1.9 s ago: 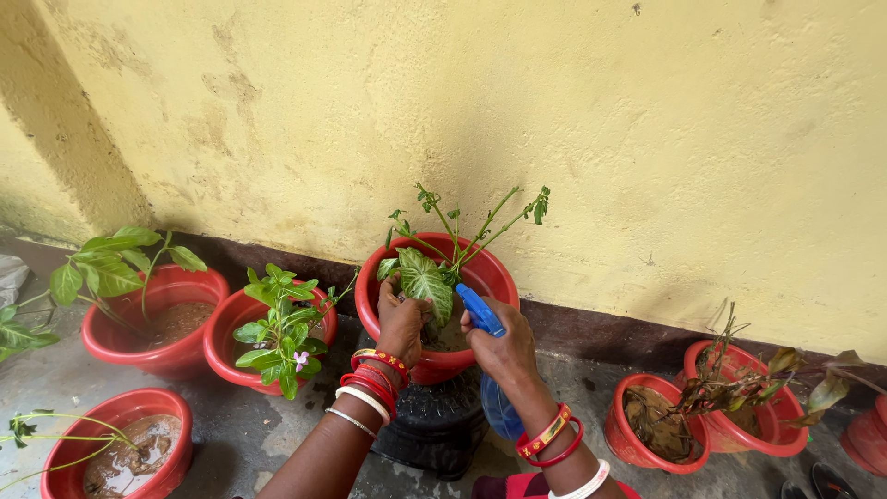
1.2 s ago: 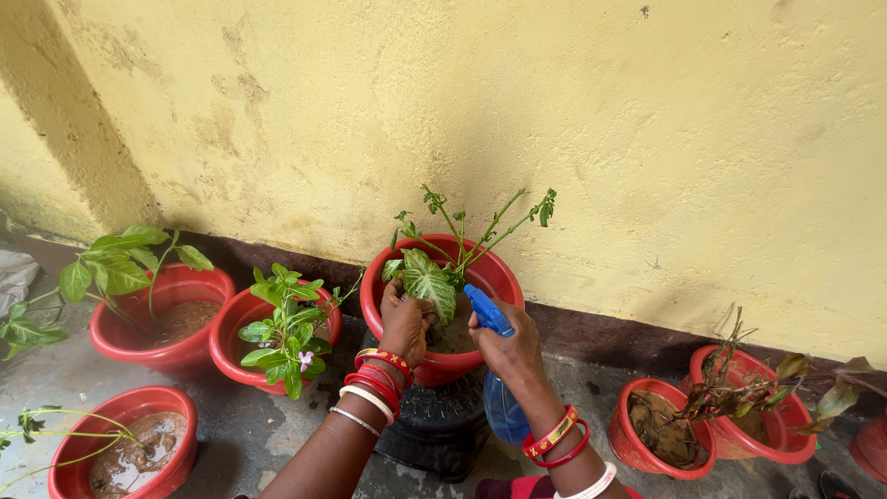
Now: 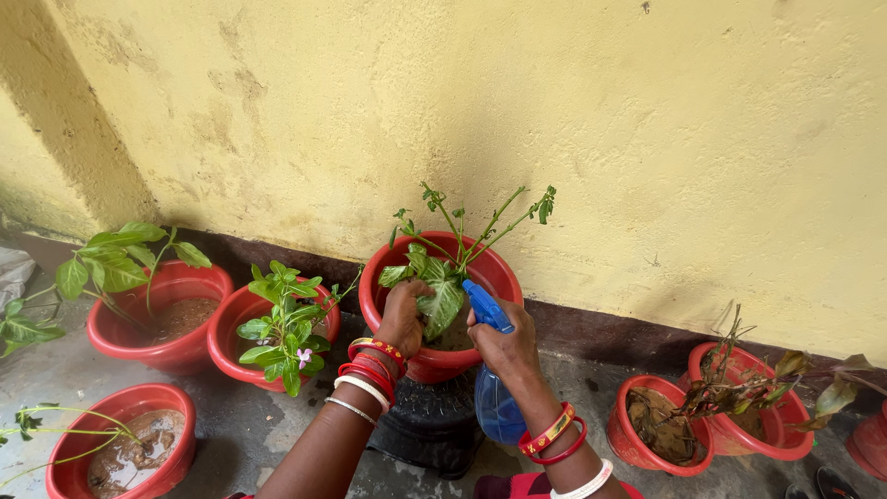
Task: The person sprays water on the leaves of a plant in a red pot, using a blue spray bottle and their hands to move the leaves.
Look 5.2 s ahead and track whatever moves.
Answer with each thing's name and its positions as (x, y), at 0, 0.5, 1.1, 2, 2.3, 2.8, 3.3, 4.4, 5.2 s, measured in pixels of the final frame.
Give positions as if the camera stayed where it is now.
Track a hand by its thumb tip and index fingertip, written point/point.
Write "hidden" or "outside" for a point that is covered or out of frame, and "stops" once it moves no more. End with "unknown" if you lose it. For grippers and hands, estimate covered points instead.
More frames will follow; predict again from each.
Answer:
blue spray bottle: (496, 369) (495, 368) (497, 368) (502, 370) (505, 366) (509, 364) (511, 363) (514, 364) (517, 367)
left hand: (425, 283)/(428, 282) (432, 294)/(435, 284) (432, 296)/(428, 290) (431, 290)/(431, 286) (432, 280)/(431, 275) (432, 300)/(442, 288) (432, 300)/(446, 284) (409, 276)/(388, 267) (462, 293)/(459, 273)
right hand: (477, 328)/(472, 325) (476, 330)/(473, 330) (475, 325)/(471, 322) (481, 328)/(479, 326) (484, 323)/(483, 323) (493, 320)/(489, 322) (493, 320)/(486, 312) (494, 320)/(492, 319) (498, 322)/(495, 322)

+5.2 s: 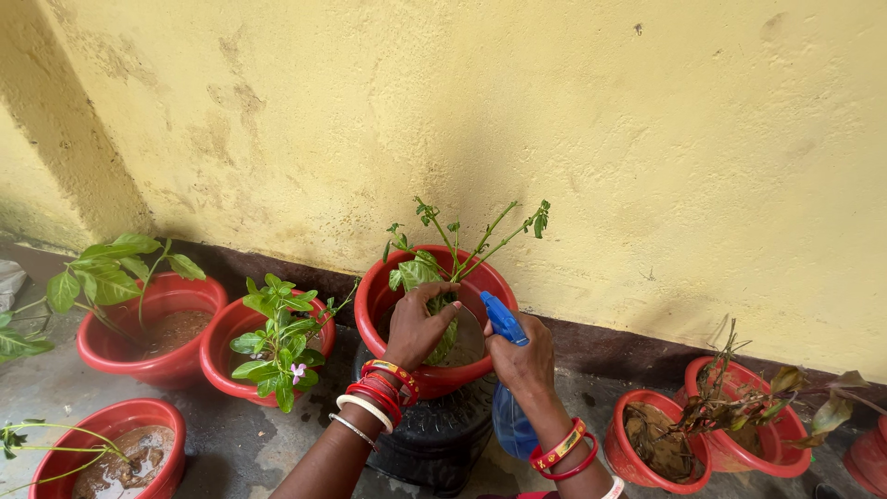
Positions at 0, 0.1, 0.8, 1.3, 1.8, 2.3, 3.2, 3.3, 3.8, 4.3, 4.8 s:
left hand: (458, 306)/(455, 286) (453, 303)/(453, 285) (438, 298)/(402, 274) (426, 303)/(404, 266) (421, 305)/(397, 264) (418, 307)/(399, 262) (412, 310)/(403, 272) (410, 303)/(401, 277) (425, 300)/(431, 291) (425, 292)/(432, 293) (430, 298)/(438, 292)
right hand: (493, 335)/(489, 336) (493, 336)/(489, 336) (489, 347)/(485, 348) (481, 345)/(476, 335) (476, 349)/(471, 350) (478, 349)/(474, 349) (484, 346)/(480, 343) (484, 347)/(482, 343) (481, 345)/(478, 343) (479, 344)/(478, 341) (480, 342)/(473, 333)

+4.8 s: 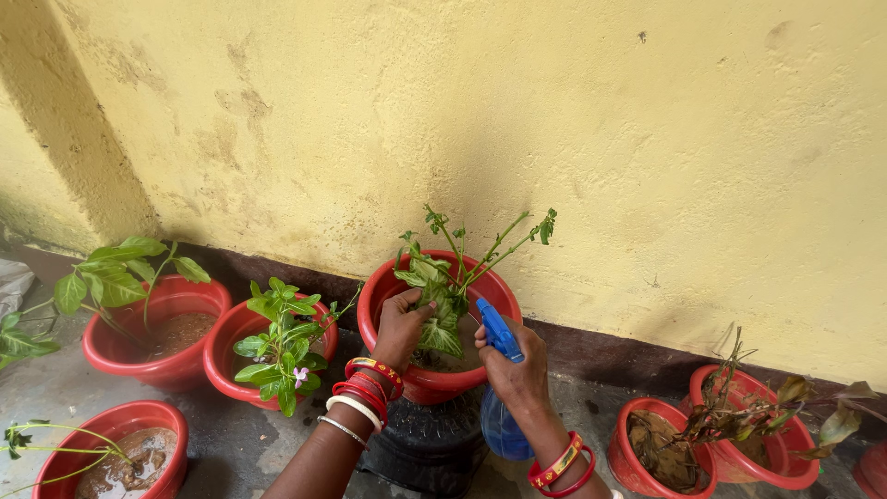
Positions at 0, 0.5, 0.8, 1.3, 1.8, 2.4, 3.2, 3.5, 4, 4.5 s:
blue spray bottle: (503, 384) (505, 382) (505, 383) (505, 385) (513, 388) (533, 385) (516, 322) (508, 317) (529, 353) (520, 383)
green plant leaves: (435, 301) (436, 302) (427, 298) (438, 299) (434, 301) (427, 295) (422, 298) (422, 298) (422, 298) (403, 293)
left hand: (436, 302)/(443, 297) (432, 299)/(438, 296) (415, 287)/(425, 287) (430, 307)/(439, 302) (425, 285)/(433, 295) (433, 300)/(404, 286) (488, 349)/(483, 305) (501, 377)/(492, 311) (505, 352)/(510, 341) (437, 292)/(432, 280)
right hand: (485, 347)/(479, 338) (488, 344)/(486, 339) (488, 346)/(483, 339) (484, 344)/(484, 344) (497, 354)/(489, 344) (527, 340)/(521, 324) (522, 279)/(525, 257) (499, 279)/(504, 244) (524, 290)/(527, 280) (495, 329)/(495, 315)

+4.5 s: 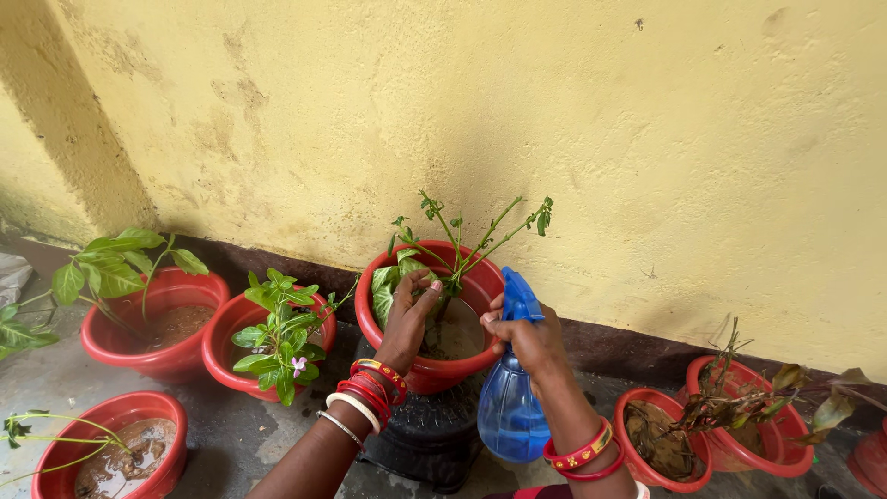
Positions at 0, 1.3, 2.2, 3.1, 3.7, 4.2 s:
blue spray bottle: (516, 374) (514, 384) (509, 381) (510, 382) (503, 380) (497, 379)
green plant leaves: (399, 286) (398, 289) (414, 286) (413, 284) (423, 287) (426, 292)
left hand: (434, 285)/(428, 274) (433, 279)/(451, 274) (447, 288)/(464, 281) (447, 293)/(453, 286) (410, 285)/(396, 273) (410, 270)/(434, 282)
right hand: (491, 321)/(491, 307) (491, 339)/(483, 333) (494, 336)/(483, 332) (492, 343)/(483, 338) (483, 336)/(473, 331) (475, 337)/(471, 336)

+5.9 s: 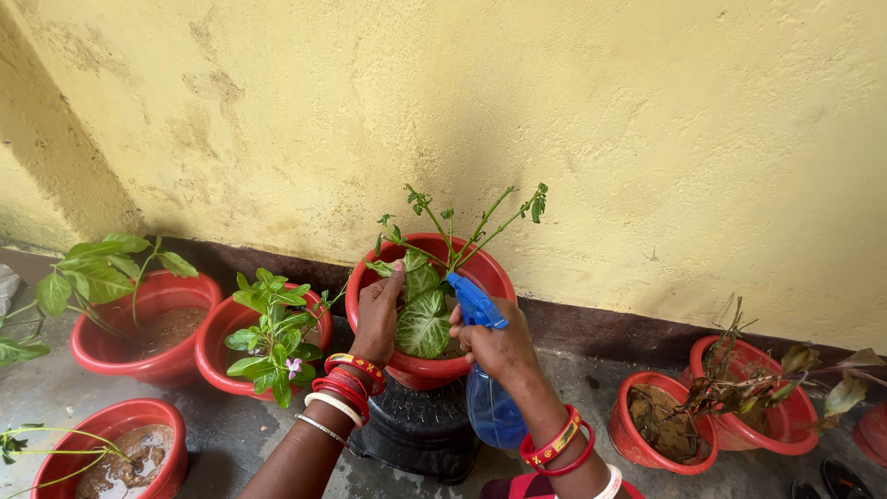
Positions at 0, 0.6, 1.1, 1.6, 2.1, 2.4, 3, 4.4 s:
blue spray bottle: (489, 365) (496, 359) (480, 340) (516, 348) (504, 312) (530, 322) (483, 325) (554, 288)
left hand: (397, 270)/(418, 289) (415, 282)/(419, 284) (414, 279)/(419, 277) (421, 300)/(417, 281) (427, 327)/(418, 281) (411, 310)/(406, 274) (404, 307)/(403, 276) (407, 301)/(408, 280)
right hand: (465, 333)/(456, 322) (468, 321)/(466, 315) (447, 302)/(438, 304) (473, 309)/(468, 317) (461, 274)/(452, 281) (474, 279)/(480, 298) (433, 290)/(433, 303) (490, 243)/(505, 268)

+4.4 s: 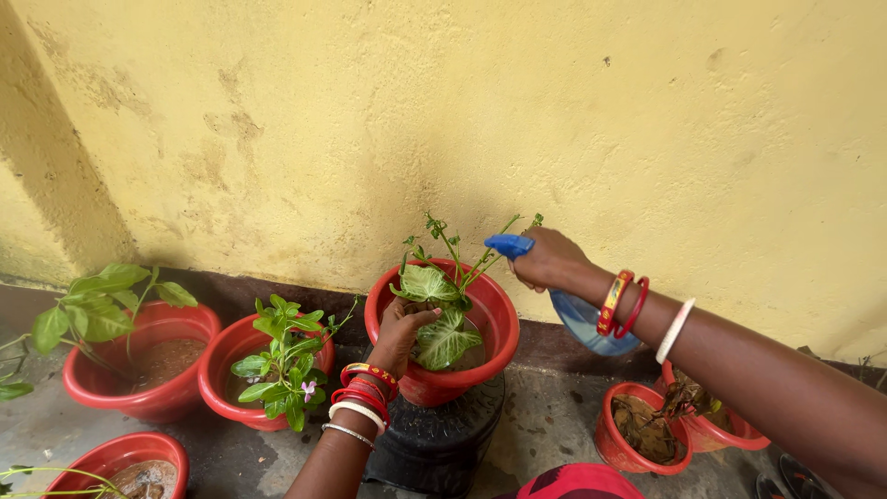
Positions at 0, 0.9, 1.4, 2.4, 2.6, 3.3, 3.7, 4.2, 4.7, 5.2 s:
blue spray bottle: (567, 295) (577, 253) (548, 325) (512, 326) (522, 317) (526, 335) (535, 327) (527, 334) (522, 334) (524, 326)
left hand: (436, 313)/(433, 295) (437, 297)/(428, 275) (438, 298)/(437, 285) (432, 289)/(434, 279) (430, 291)/(430, 278) (421, 288)/(422, 278) (418, 287)/(413, 268) (435, 297)/(426, 294) (429, 297)/(430, 289) (430, 299)/(425, 283)
right hand: (511, 259)/(524, 280) (523, 215)/(532, 230) (494, 284)/(499, 306) (477, 292)/(471, 298) (475, 278)/(473, 285) (481, 302)/(477, 311) (496, 296)/(493, 298) (485, 302)/(484, 308) (491, 304)/(485, 310) (490, 299)/(483, 303)

